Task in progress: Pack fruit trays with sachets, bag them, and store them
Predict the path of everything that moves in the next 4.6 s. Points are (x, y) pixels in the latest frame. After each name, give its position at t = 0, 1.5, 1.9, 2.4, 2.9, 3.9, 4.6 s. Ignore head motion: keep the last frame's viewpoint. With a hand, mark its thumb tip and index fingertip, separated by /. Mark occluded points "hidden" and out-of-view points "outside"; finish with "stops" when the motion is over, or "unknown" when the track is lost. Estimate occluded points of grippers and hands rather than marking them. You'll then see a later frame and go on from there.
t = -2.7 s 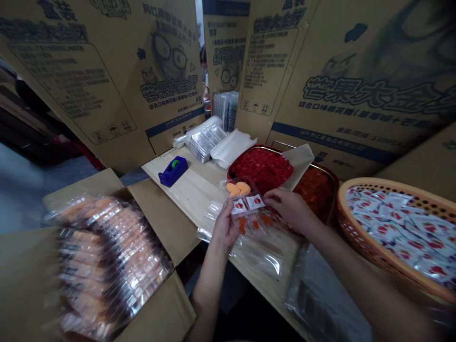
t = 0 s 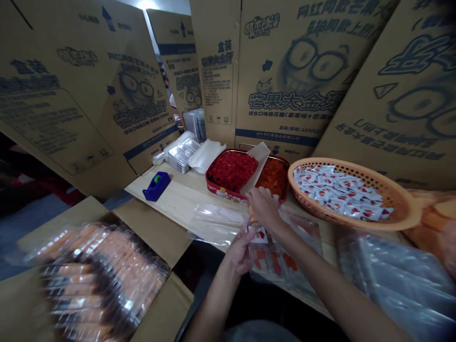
clear compartment tray with fruit candy and sachets: (266, 247) hidden (354, 207) (312, 190) (311, 193) (284, 219) (269, 234)
clear plastic bag: (216, 224) (241, 236) (259, 238) (283, 290) (273, 285) (271, 323) (272, 339)
left hand: (253, 228)/(257, 218) (244, 202)/(239, 206) (251, 232)/(237, 220) (264, 258)/(250, 242) (259, 253)/(246, 243) (262, 231)/(260, 229) (250, 220)/(254, 221)

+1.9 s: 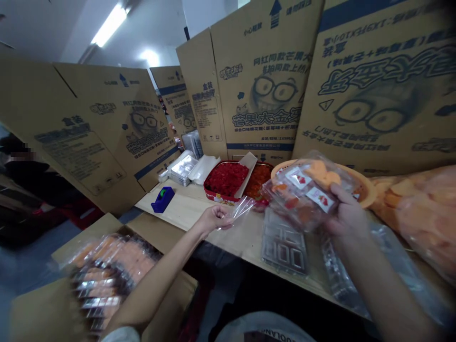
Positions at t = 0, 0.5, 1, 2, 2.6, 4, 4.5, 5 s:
clear compartment tray with fruit candy and sachets: (308, 193) (279, 185) (281, 188) (259, 208) (248, 221) (86, 227) outside (69, 341)
clear plastic bag: (234, 219) (244, 244) (238, 247) (237, 264) (237, 265) (103, 219) outside (109, 310)
left hand: (235, 220)/(227, 216) (243, 237)/(237, 230) (240, 234)/(235, 232) (242, 218)/(244, 219) (234, 212)/(239, 214) (82, 208)/(82, 212) outside (42, 314)/(58, 307)
right hand: (327, 187)/(324, 178) (299, 177)/(297, 171) (299, 182)/(298, 178) (269, 195)/(267, 188) (263, 199)/(259, 196) unknown

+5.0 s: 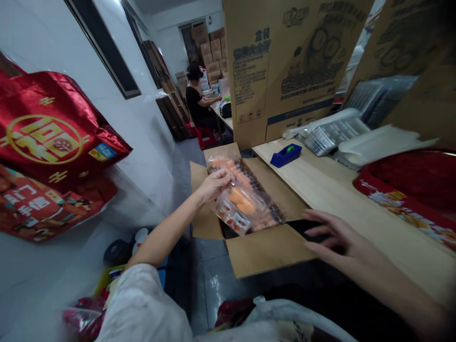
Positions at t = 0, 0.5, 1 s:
clear compartment tray with fruit candy and sachets: (239, 204) (269, 209) (245, 214)
clear plastic bag: (239, 204) (280, 210) (248, 215)
left hand: (234, 178)/(233, 181) (224, 215)/(233, 191) (227, 201)/(243, 194)
right hand: (307, 238)/(306, 213) (285, 217)/(297, 215) unknown

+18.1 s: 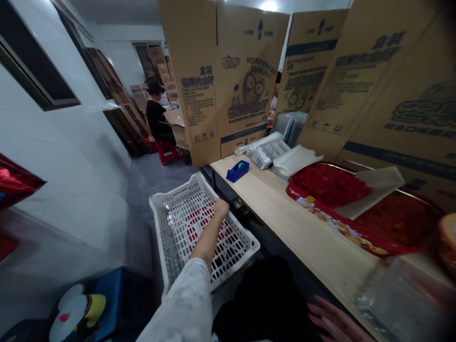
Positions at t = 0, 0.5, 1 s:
white plastic crate: (201, 233) (219, 228) (207, 228)
left hand: (233, 201)/(228, 199) (217, 202)/(213, 195) (194, 207)/(186, 198)

